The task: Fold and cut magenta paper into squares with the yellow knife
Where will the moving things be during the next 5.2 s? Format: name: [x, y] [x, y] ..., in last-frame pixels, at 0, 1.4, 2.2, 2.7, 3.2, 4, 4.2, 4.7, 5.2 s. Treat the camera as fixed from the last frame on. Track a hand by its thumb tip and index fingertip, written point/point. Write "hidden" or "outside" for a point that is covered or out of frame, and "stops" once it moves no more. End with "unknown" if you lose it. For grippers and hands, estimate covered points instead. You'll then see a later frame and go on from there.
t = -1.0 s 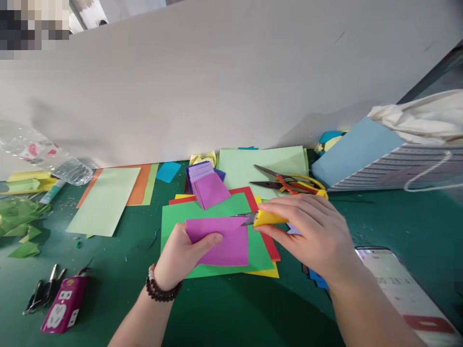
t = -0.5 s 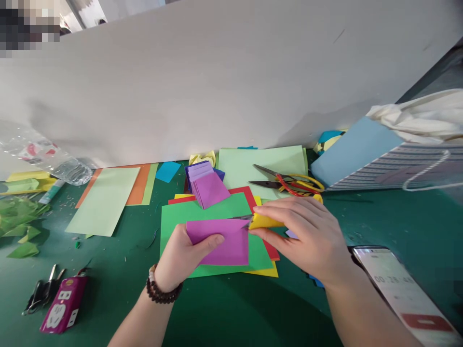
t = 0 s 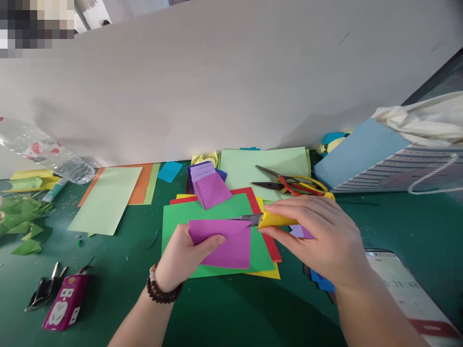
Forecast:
magenta paper piece: [221, 243] [234, 240] [233, 242] [238, 243] [236, 241] [241, 244] [243, 244] [240, 245] [246, 248]
left hand: [225, 236]/[226, 232] [231, 232]/[231, 247] [229, 230]/[231, 248] [228, 228]/[226, 253] [222, 225]/[220, 248] [227, 227]/[220, 253] [227, 227]/[215, 253] [221, 227]/[213, 254] [228, 230]/[217, 257]
right hand: [263, 223]/[268, 211] [264, 224]/[264, 212] [268, 222]/[269, 209] [266, 223]/[264, 213] [266, 221]/[267, 209] [265, 222]/[259, 215] [265, 222]/[261, 214] [267, 222]/[264, 212] [273, 220]/[260, 213]

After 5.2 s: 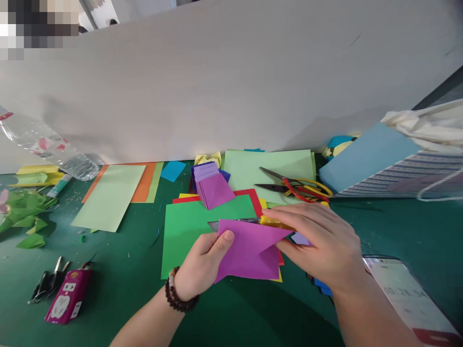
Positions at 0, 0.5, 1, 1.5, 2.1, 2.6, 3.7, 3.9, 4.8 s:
yellow utility knife: [275, 223] [274, 221] [281, 224] [278, 222] [274, 224] [303, 215] [293, 277] stops
magenta paper piece: [250, 249] [249, 247] [248, 246] [251, 249] [253, 252] [256, 258] [211, 213] [211, 209] [221, 218]
magenta paper piece: hidden hidden hidden hidden hidden hidden [232, 229] [233, 227] [236, 275]
left hand: [232, 229]/[220, 256] [231, 228]/[221, 255] [231, 229]/[218, 255] [233, 230]/[219, 258] [236, 234]/[219, 261] [239, 236]/[222, 265] [225, 225]/[215, 212] [211, 208]/[214, 208] [217, 230]/[221, 200]
right hand: [278, 222]/[265, 214] [271, 223]/[263, 215] [273, 224]/[266, 214] [278, 222]/[267, 213] [275, 224]/[263, 215] [288, 216]/[290, 202] [267, 213]/[252, 226] [264, 228]/[270, 240] [241, 253]/[239, 222]

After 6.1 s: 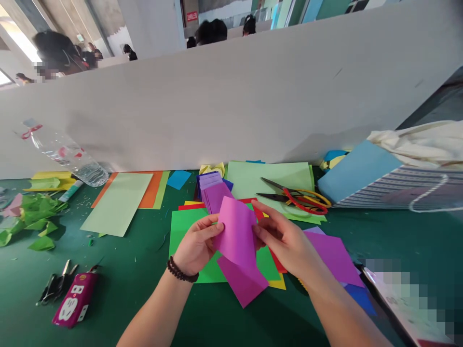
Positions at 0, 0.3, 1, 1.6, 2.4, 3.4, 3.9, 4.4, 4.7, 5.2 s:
magenta paper piece: [237, 233] [235, 230] [233, 218] [221, 198] [215, 197] [238, 208] stops
magenta paper piece: [245, 281] [245, 281] [245, 281] [245, 281] [245, 281] [262, 259] [330, 251] stops
bright green paper sheet: [217, 253] [217, 253] [217, 253] [217, 253] [217, 253] [217, 253] [222, 239] [216, 242] [234, 244] [233, 334]
left hand: [226, 223]/[225, 218] [224, 223]/[220, 211] [205, 213]/[203, 204] [203, 209]/[203, 204] [204, 207]/[205, 203] [237, 243]/[234, 242] [233, 289]/[236, 245] [225, 272]/[231, 268] [196, 253]/[202, 245] outside
right hand: [257, 224]/[251, 203] [252, 221]/[250, 217] [252, 219]/[252, 211] [231, 200]/[234, 194] [217, 202]/[221, 193] [277, 259]/[282, 263] [298, 256]/[296, 240] [262, 280]/[256, 258] [303, 261]/[292, 253] outside

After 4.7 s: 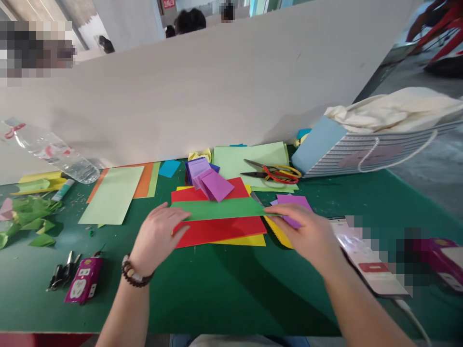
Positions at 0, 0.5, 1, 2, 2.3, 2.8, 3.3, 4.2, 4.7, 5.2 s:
bright green paper sheet: [216, 209] [223, 283] [219, 270] [228, 267] [228, 268] [230, 267] [231, 269] [226, 268] [222, 268] [217, 265]
left hand: [186, 222]/[191, 216] [162, 322]/[182, 320] [168, 277]/[160, 256] [222, 290]/[225, 269] [221, 290]/[226, 270] [220, 289]/[227, 271] [220, 289]/[227, 271] [224, 290]/[227, 269] [223, 290]/[227, 269] [222, 284]/[226, 267]
right hand: [271, 215]/[263, 211] [304, 314]/[284, 313] [268, 262]/[271, 264] [266, 280]/[255, 263] [264, 280]/[252, 262] [263, 278]/[248, 255] [264, 278]/[251, 262] [266, 275]/[252, 258] [266, 275]/[252, 258] [266, 271]/[253, 255]

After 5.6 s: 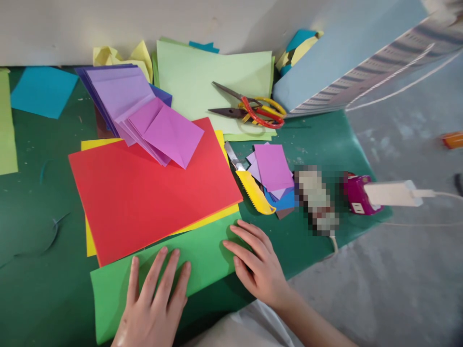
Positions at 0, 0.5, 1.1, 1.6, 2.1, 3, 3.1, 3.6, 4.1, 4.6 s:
bright green paper sheet: [177, 270] [183, 267] [191, 270] [190, 265] [192, 266] [192, 266] [192, 266] [188, 264] [186, 266] [183, 267]
left hand: [186, 295]/[189, 266] [190, 297]/[190, 266] [188, 306]/[190, 271] [189, 299]/[191, 268] [186, 299]/[191, 267] [184, 300]/[193, 268] [183, 299]/[193, 268] [183, 297]/[192, 266] stops
right hand: [239, 255]/[225, 244] [239, 257]/[225, 246] [232, 269]/[223, 256] [195, 290]/[196, 295] [193, 303]/[201, 313] [209, 290]/[212, 305] [214, 288]/[217, 302] [232, 276]/[234, 292] [241, 272]/[244, 288] [264, 261]/[265, 272]

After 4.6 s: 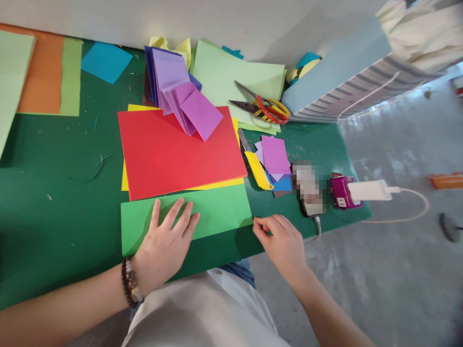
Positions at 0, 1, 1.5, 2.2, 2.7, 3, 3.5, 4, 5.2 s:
bright green paper sheet: [190, 219] [195, 214] [199, 218] [199, 223] [199, 226] [201, 227] [202, 224] stops
left hand: [187, 235]/[199, 216] [182, 234]/[200, 217] [183, 227]/[198, 220] [177, 228]/[197, 224] [177, 230]/[196, 225] [176, 231]/[196, 225] [174, 232]/[195, 225] [174, 255]/[186, 249] [160, 255]/[168, 263]
right hand: [259, 221]/[259, 230] [218, 234]/[217, 240] [187, 244]/[189, 250] [163, 252]/[165, 259] [150, 257]/[148, 262] [136, 263]/[131, 268] [125, 280]/[124, 283] [208, 242]/[203, 239] [219, 236]/[217, 242]

